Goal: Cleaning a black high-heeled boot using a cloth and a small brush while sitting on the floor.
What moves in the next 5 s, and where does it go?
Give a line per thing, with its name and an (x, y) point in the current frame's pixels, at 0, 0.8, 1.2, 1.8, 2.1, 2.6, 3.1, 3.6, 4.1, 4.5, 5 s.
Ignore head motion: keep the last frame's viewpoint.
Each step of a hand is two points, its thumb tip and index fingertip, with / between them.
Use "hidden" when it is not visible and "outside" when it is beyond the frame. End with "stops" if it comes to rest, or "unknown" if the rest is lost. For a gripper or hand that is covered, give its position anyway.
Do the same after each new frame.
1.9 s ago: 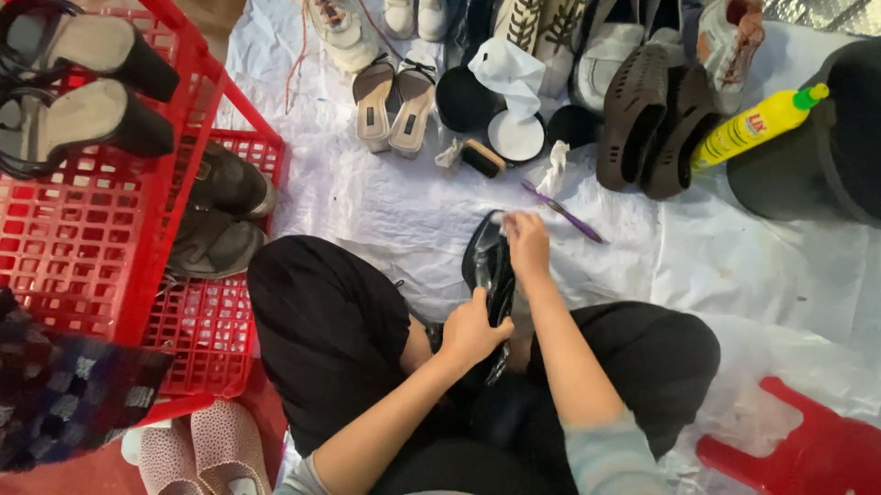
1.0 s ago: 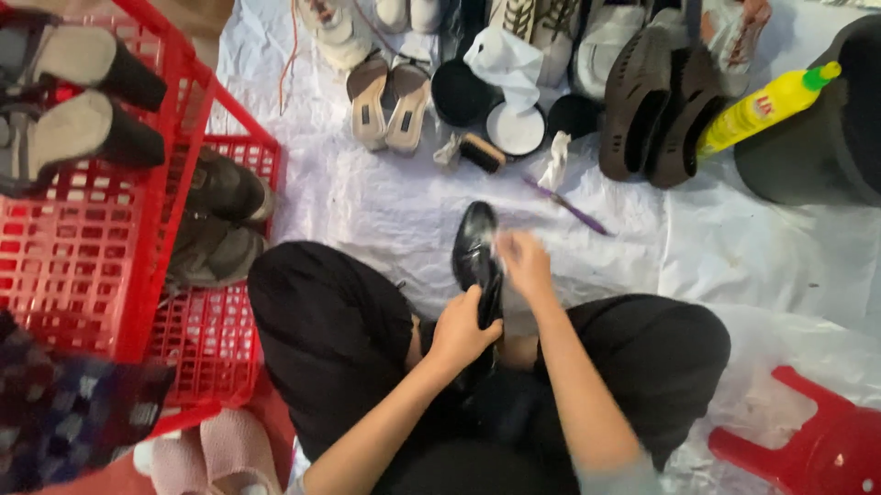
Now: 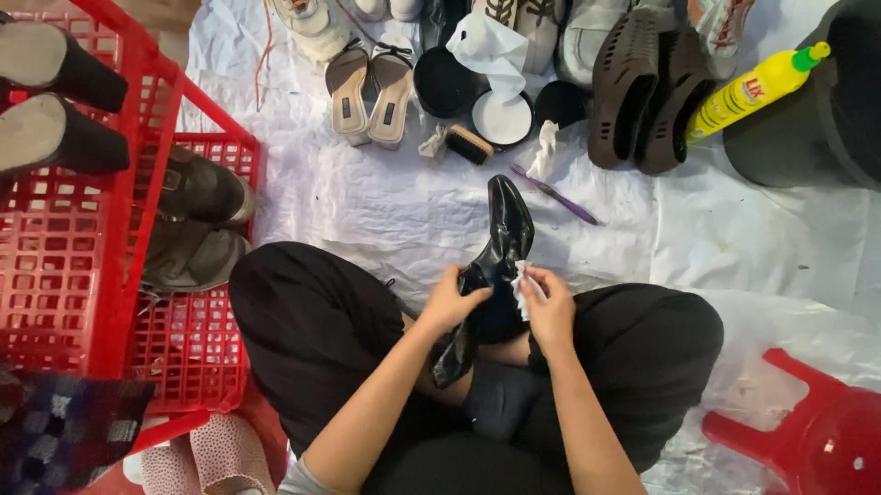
black high-heeled boot: (496, 268) (496, 268) (498, 267) (498, 266) (499, 266) (501, 267) (446, 275) (464, 299) (463, 301) (465, 298) (496, 293)
small white cloth: (522, 286) (502, 184) (504, 196) (525, 230) (521, 256) (532, 316) (583, 288) (559, 287) (531, 255) (499, 247) (562, 253)
left hand: (487, 291)/(467, 275) (497, 296)/(468, 265) (497, 296)/(479, 251) (497, 298)/(480, 251) (496, 297)/(478, 252) (500, 290)/(475, 271) (473, 276)/(476, 283) (559, 448)/(567, 435) (435, 282)/(414, 281) (436, 285)/(446, 300) (480, 306)/(474, 298)
right hand: (522, 283)/(527, 273) (506, 195)/(505, 193) (505, 203)/(504, 200) (522, 249)/(520, 233) (519, 278)/(517, 262) (542, 318)/(529, 302) (592, 288)/(587, 265) (573, 287)/(566, 270) (536, 246)/(533, 233) (497, 258)/(497, 253) (567, 260)/(566, 245)

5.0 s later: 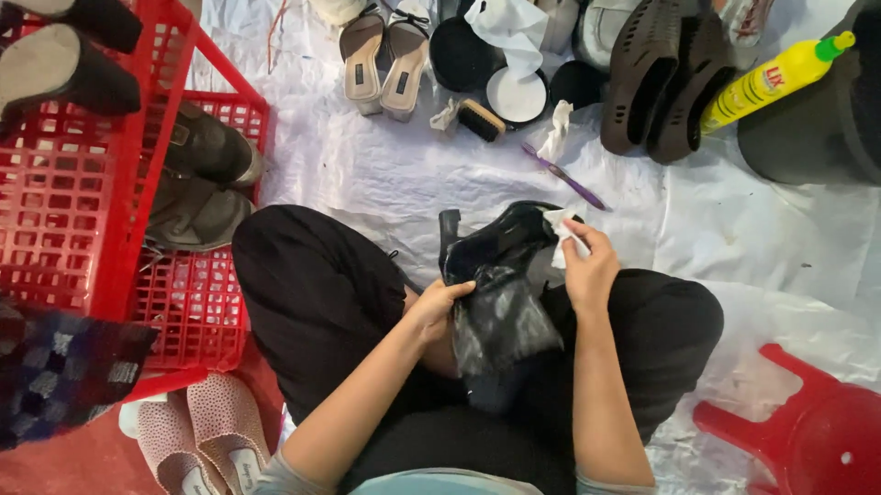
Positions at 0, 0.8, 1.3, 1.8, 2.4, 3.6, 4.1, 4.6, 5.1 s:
small white cloth: (564, 235) (523, 248) (554, 219) (544, 226) (579, 250) (597, 95) stops
purple toothbrush: (563, 176) (563, 176) (563, 176) (563, 176) (563, 176) (564, 175) (574, 150) (528, 125) (521, 129)
left hand: (479, 284)/(473, 277) (483, 304)/(468, 257) (481, 303)/(461, 256) (480, 303)/(459, 257) (480, 303)/(462, 259) (481, 301)/(466, 264) stops
right hand: (569, 242)/(568, 227) (513, 241)/(511, 235) (555, 228)/(550, 219) (540, 228)/(538, 218) (585, 244)/(585, 238) (569, 193)/(575, 185) (591, 176)/(588, 175) (542, 142)/(547, 154) (538, 139)/(544, 151)

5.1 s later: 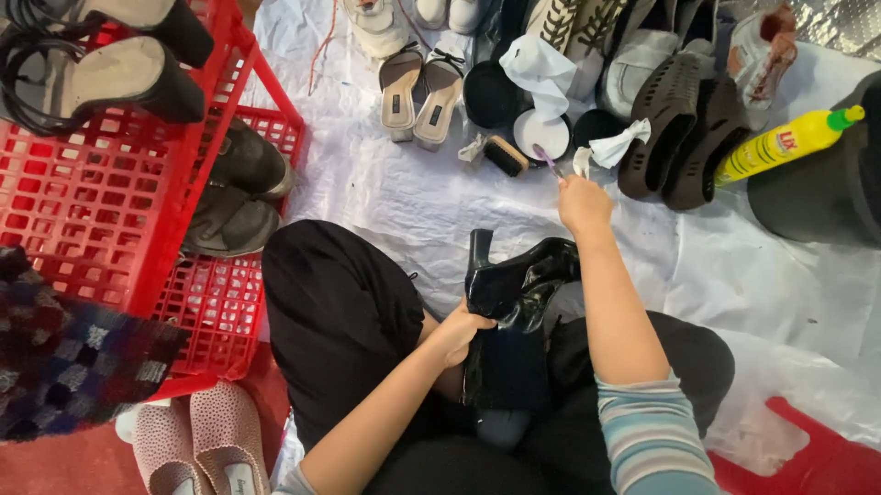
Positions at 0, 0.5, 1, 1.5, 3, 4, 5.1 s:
black high-heeled boot: (512, 302) (512, 302) (511, 301) (510, 302) (510, 298) (517, 300) (549, 308)
purple toothbrush: (555, 169) (554, 170) (553, 157) (552, 160) (607, 221) (600, 295) (637, 322)
left hand: (495, 324)/(485, 286) (496, 325)/(488, 289) (496, 324)/(484, 286) (498, 323)/(485, 287) (498, 315)/(484, 286) (481, 286)/(470, 273) (516, 265)/(508, 252)
right hand: (564, 179)/(567, 190) (562, 179)/(564, 192) (560, 179)/(563, 192) (556, 177)/(561, 187) (608, 239)/(589, 245) (550, 284)/(570, 304) (579, 297)/(587, 322)

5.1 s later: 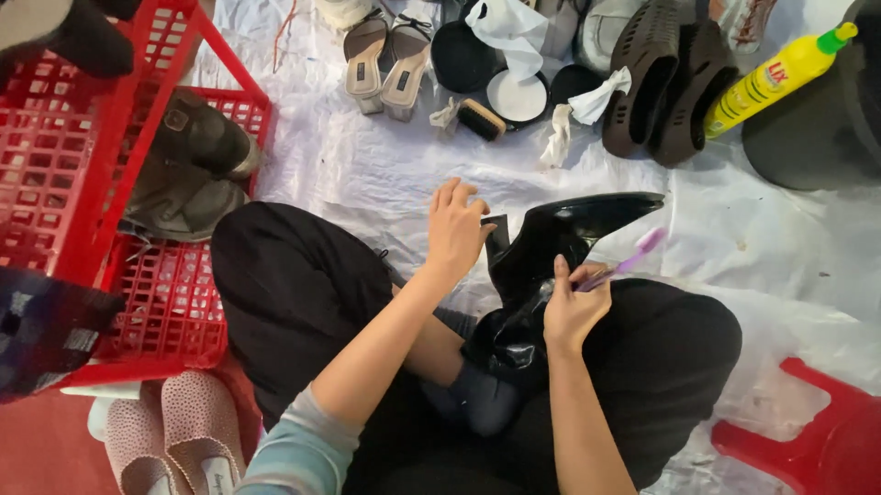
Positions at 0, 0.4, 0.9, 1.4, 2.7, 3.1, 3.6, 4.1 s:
black high-heeled boot: (530, 272) (526, 273) (526, 278) (530, 273) (480, 262) (474, 260) (481, 270) (489, 273)
purple toothbrush: (618, 267) (610, 261) (613, 263) (627, 263) (549, 241) (550, 244) (532, 295) (527, 250)
left hand: (494, 230)/(484, 215) (499, 228)/(489, 212) (459, 183)/(453, 188) (167, 435)/(174, 423) (453, 228)/(452, 257) (481, 269)/(472, 286) (486, 292)/(500, 299) (500, 288)/(492, 298)
right hand: (561, 257)/(571, 284) (553, 258)/(564, 284) (556, 261)/(567, 285) (559, 264)/(575, 282) (509, 269)/(530, 272) (501, 276)/(530, 274) (500, 328)/(521, 327) (537, 280)/(536, 276)

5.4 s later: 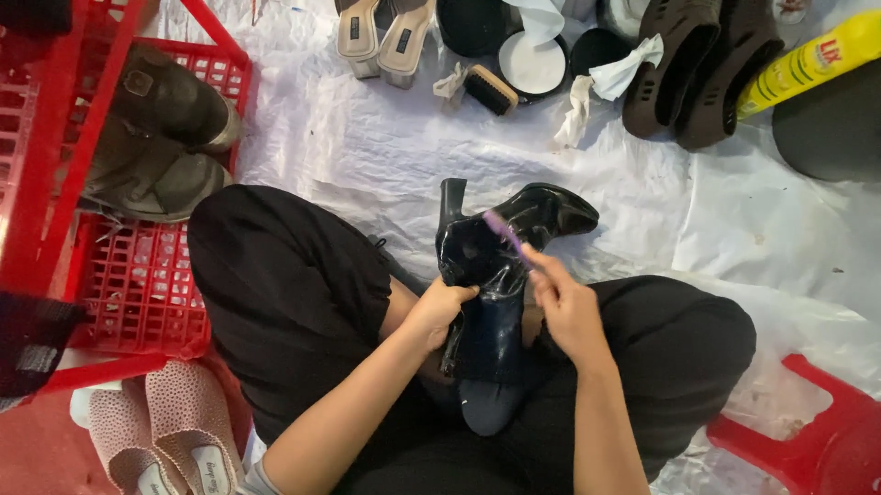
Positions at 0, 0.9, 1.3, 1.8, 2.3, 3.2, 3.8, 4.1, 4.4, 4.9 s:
purple toothbrush: (519, 247) (478, 265) (485, 257) (521, 239) (507, 257) (554, 236) (529, 243) (512, 253) stops
left hand: (480, 289)/(473, 272) (480, 284)/(470, 267) (472, 280)/(453, 258) (467, 281)/(443, 249) (469, 286)/(444, 248) (470, 281)/(454, 261) (473, 294)/(462, 271) (470, 294)/(462, 274) (482, 274)/(473, 272) (479, 272)/(475, 271)
right hand: (537, 276)/(525, 249) (508, 285)/(509, 275) (519, 286)/(506, 267) (540, 274)/(541, 272) (530, 280)/(537, 276) (552, 281)/(552, 274) (550, 287)/(550, 289) (535, 286)/(538, 300) (546, 288)/(547, 299) (552, 298)/(553, 306)

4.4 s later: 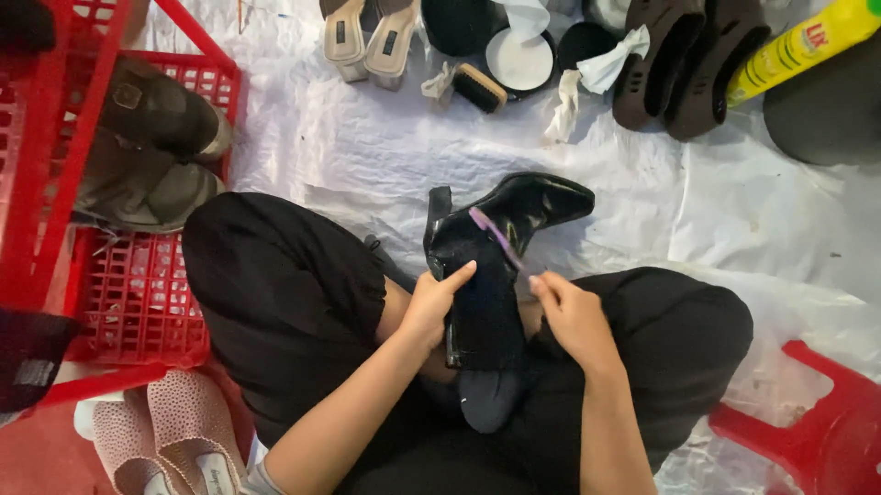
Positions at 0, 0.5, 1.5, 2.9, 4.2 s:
purple toothbrush: (507, 247) (509, 247) (555, 99) (556, 96) (610, 102)
left hand: (475, 267)/(467, 266) (473, 265)/(469, 265) (480, 260)/(472, 254) (475, 257)/(472, 254) (467, 245)/(465, 255)
right hand: (540, 279)/(541, 290) (546, 288)/(547, 297) (565, 114)/(569, 120) (551, 111)/(555, 114) (621, 125)/(605, 129)

